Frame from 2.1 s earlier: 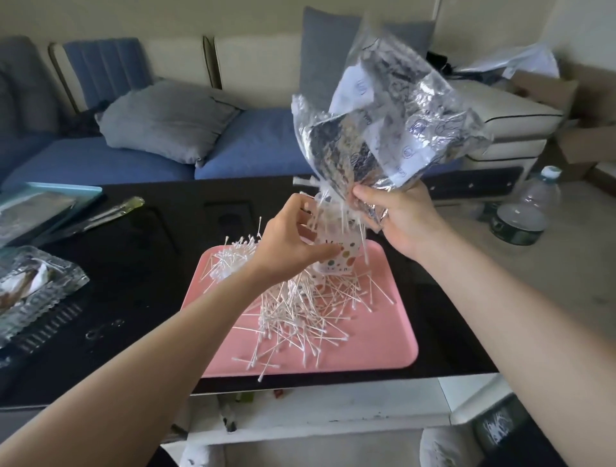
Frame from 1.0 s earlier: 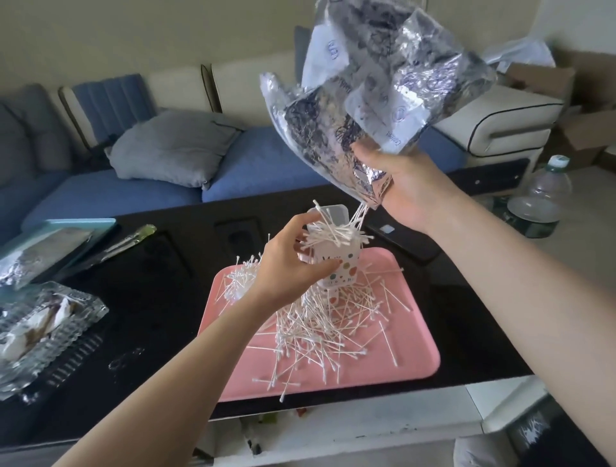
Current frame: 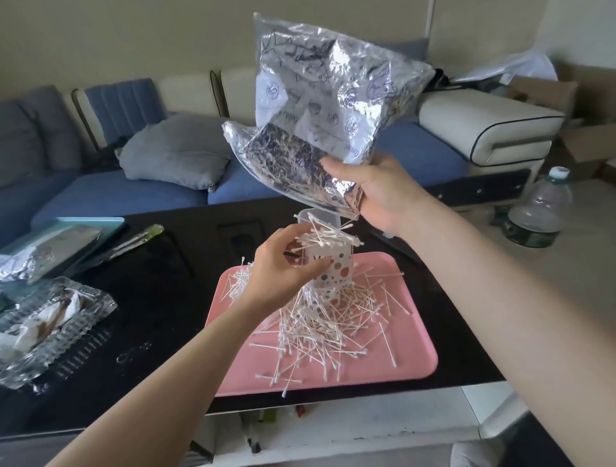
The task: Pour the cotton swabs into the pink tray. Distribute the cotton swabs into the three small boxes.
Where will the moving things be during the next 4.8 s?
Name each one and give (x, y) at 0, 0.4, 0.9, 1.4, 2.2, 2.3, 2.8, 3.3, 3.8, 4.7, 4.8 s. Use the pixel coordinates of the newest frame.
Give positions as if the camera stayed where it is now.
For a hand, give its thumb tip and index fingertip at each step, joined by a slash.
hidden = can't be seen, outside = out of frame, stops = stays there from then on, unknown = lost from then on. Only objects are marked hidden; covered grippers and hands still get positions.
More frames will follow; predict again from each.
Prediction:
silver foil bag: (322, 111) (339, 116) (366, 136) (379, 194) (369, 217) stops
small polka-dot flip-lid box: (326, 253) (323, 258) (321, 260) (323, 262) (337, 275) (339, 276) (323, 297) (303, 304) (293, 313) (311, 298) (310, 296)
left hand: (329, 259)/(312, 223) (325, 266)/(309, 232) (320, 268)/(307, 235) (322, 270)/(312, 237) (337, 281)/(327, 246) (344, 283)/(332, 248) (336, 316)/(315, 285) (313, 329)/(276, 297) (306, 333)/(267, 292) (312, 316)/(290, 278) (310, 314)/(287, 276)
right hand: (323, 171)/(324, 156) (340, 162)/(345, 160) (362, 170)/(359, 165) (386, 199)/(384, 197) (379, 246)/(370, 234) (373, 277)/(357, 237) (327, 312)/(331, 276) (325, 310)/(321, 292) (315, 300)/(303, 294) (337, 282)/(316, 260) (343, 284)/(330, 261)

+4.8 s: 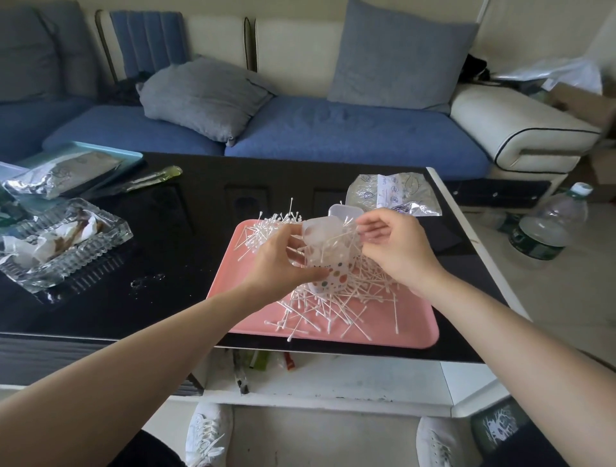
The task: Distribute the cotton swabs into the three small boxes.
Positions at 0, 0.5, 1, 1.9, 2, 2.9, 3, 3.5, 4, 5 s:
small polka-dot flip-lid box: (329, 256) (337, 246) (336, 246) (344, 250) (349, 252) (360, 272) (365, 275) (369, 282) (406, 389) (406, 410)
left hand: (327, 272)/(309, 234) (344, 274)/(323, 229) (347, 272)/(329, 231) (331, 261)/(324, 234) (328, 250)/(327, 240) (350, 240)/(352, 237) (349, 250)/(352, 250) (385, 443)/(380, 445) outside outside
right hand: (365, 249)/(355, 226) (319, 262)/(340, 229) (343, 238)/(347, 230) (352, 268)/(369, 243) (354, 270)/(373, 244) (371, 290)/(377, 262) (378, 293)/(382, 268) (377, 297)/(391, 279) (421, 414)/(434, 384) (419, 428)/(423, 405)

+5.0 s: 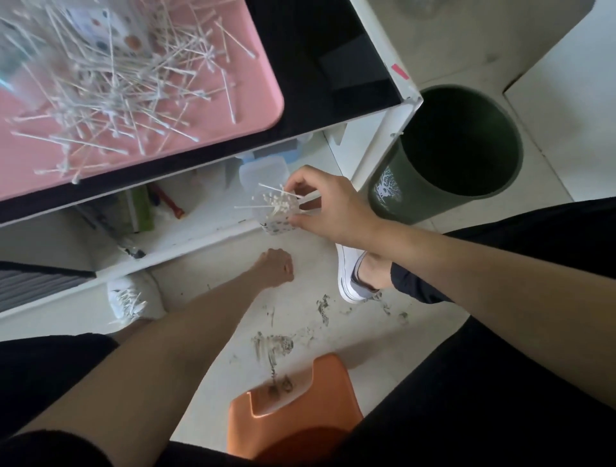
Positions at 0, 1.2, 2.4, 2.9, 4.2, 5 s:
small polka-dot flip-lid box: (275, 205) outside outside outside outside outside
bunch of cotton swabs: hidden hidden hidden hidden (120, 73) (82, 69)
left hand: (288, 276)/(289, 274) outside outside (29, 13)/outside outside outside
right hand: (291, 215)/(292, 194) (130, 22)/outside (71, 28)/outside outside (148, 13)/outside (31, 63)/(65, 37)

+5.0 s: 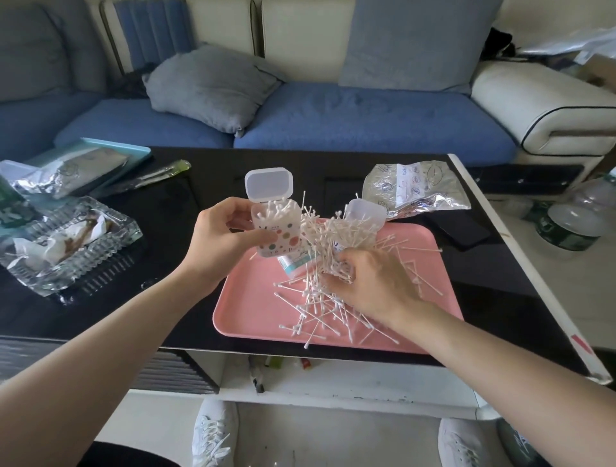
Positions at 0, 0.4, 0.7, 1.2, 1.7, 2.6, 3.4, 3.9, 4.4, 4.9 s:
small polka-dot flip-lid box: (276, 224) (291, 243) (303, 252) (322, 259) (313, 247) (331, 251) (332, 256) (331, 256) (328, 253) (343, 255)
bunch of cotton swabs: (339, 277) (337, 272) (354, 271) (367, 268) (374, 247) (380, 244) (370, 246) (375, 242) (377, 238) (421, 212)
left hand: (273, 239)/(265, 215) (287, 259)/(276, 235) (297, 269)/(289, 244) (317, 276)/(308, 249) (312, 261)/(299, 236) (332, 274)/(313, 240) (340, 281)/(339, 229) (337, 280)/(337, 227) (331, 277)/(332, 227) (351, 280)/(346, 227)
right hand: (323, 274)/(339, 260) (320, 283)/(339, 266) (356, 292)/(368, 282) (361, 283)/(372, 275) (357, 256)/(356, 246) (368, 247)/(362, 248) (342, 259)/(340, 254) (348, 241)/(346, 247) (357, 242)/(349, 246) (423, 160)/(411, 189)

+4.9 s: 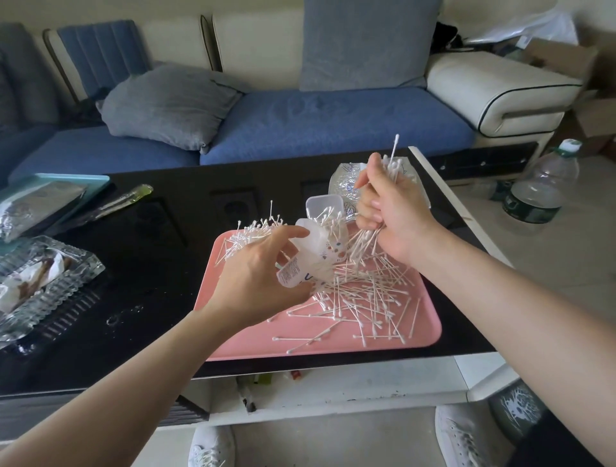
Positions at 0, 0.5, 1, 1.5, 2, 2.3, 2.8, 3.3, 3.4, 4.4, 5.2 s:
small polka-dot flip-lid box: (307, 262) (326, 255) (319, 250) (328, 260) (315, 246) (308, 239) (298, 238) (299, 246) (301, 247) (300, 240) (304, 240)
bunch of cotton swabs: (375, 209) (361, 195) (363, 193) (355, 203) (336, 209) (329, 210) (325, 220) (321, 233) (318, 237) (319, 229) (319, 224)
left hand: (317, 286)/(307, 233) (339, 276)/(319, 220) (335, 271)/(311, 216) (349, 280)/(331, 221) (333, 262)/(310, 208) (328, 251)/(299, 199) (313, 253)/(287, 204) (315, 263)/(295, 211) (316, 265)/(298, 213) (316, 260)/(295, 210) (302, 254)/(288, 209)
right hand: (370, 158)/(363, 188) (361, 142)/(346, 172) (360, 140)/(350, 172) (346, 153)/(337, 183) (335, 167)/(321, 205) (330, 172)/(309, 204) (319, 192)/(316, 200) (320, 215)/(319, 217) (315, 219)/(311, 229) (320, 231)/(321, 197) (324, 261)/(326, 218)

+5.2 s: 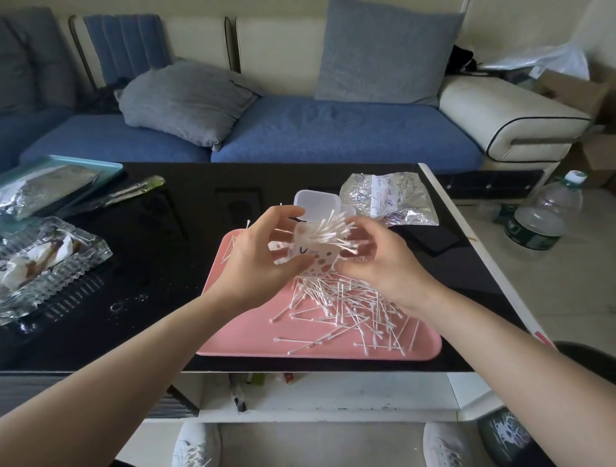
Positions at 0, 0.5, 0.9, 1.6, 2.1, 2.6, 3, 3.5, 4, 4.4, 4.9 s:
small polka-dot flip-lid box: (316, 246) (322, 253) (310, 272) (317, 265) (311, 271) (319, 259) (319, 252) (323, 254) (315, 247) (310, 255) (318, 267)
bunch of cotton swabs: (331, 231) (328, 239) (304, 241) (313, 245) (317, 258) (322, 248) (321, 249) (324, 247) (327, 245) (318, 251) hidden
left hand: (313, 258)/(303, 213) (346, 263)/(329, 226) (315, 234)/(312, 231) (339, 242)/(327, 211) (317, 226)/(326, 223) (318, 238)/(316, 201) (325, 264)/(333, 230) (325, 273)/(335, 231) (319, 277)/(307, 221) (314, 283)/(315, 255) (319, 292)/(327, 261)
right hand: (333, 267)/(338, 226) (317, 286)/(319, 268) (304, 288)/(314, 270) (310, 280)/(317, 267) (306, 281)/(312, 264) (311, 271)/(323, 256) (316, 272)/(325, 256) (320, 270)/(330, 252) (318, 274)/(328, 246) (323, 283)/(326, 251) (315, 300)/(307, 257)

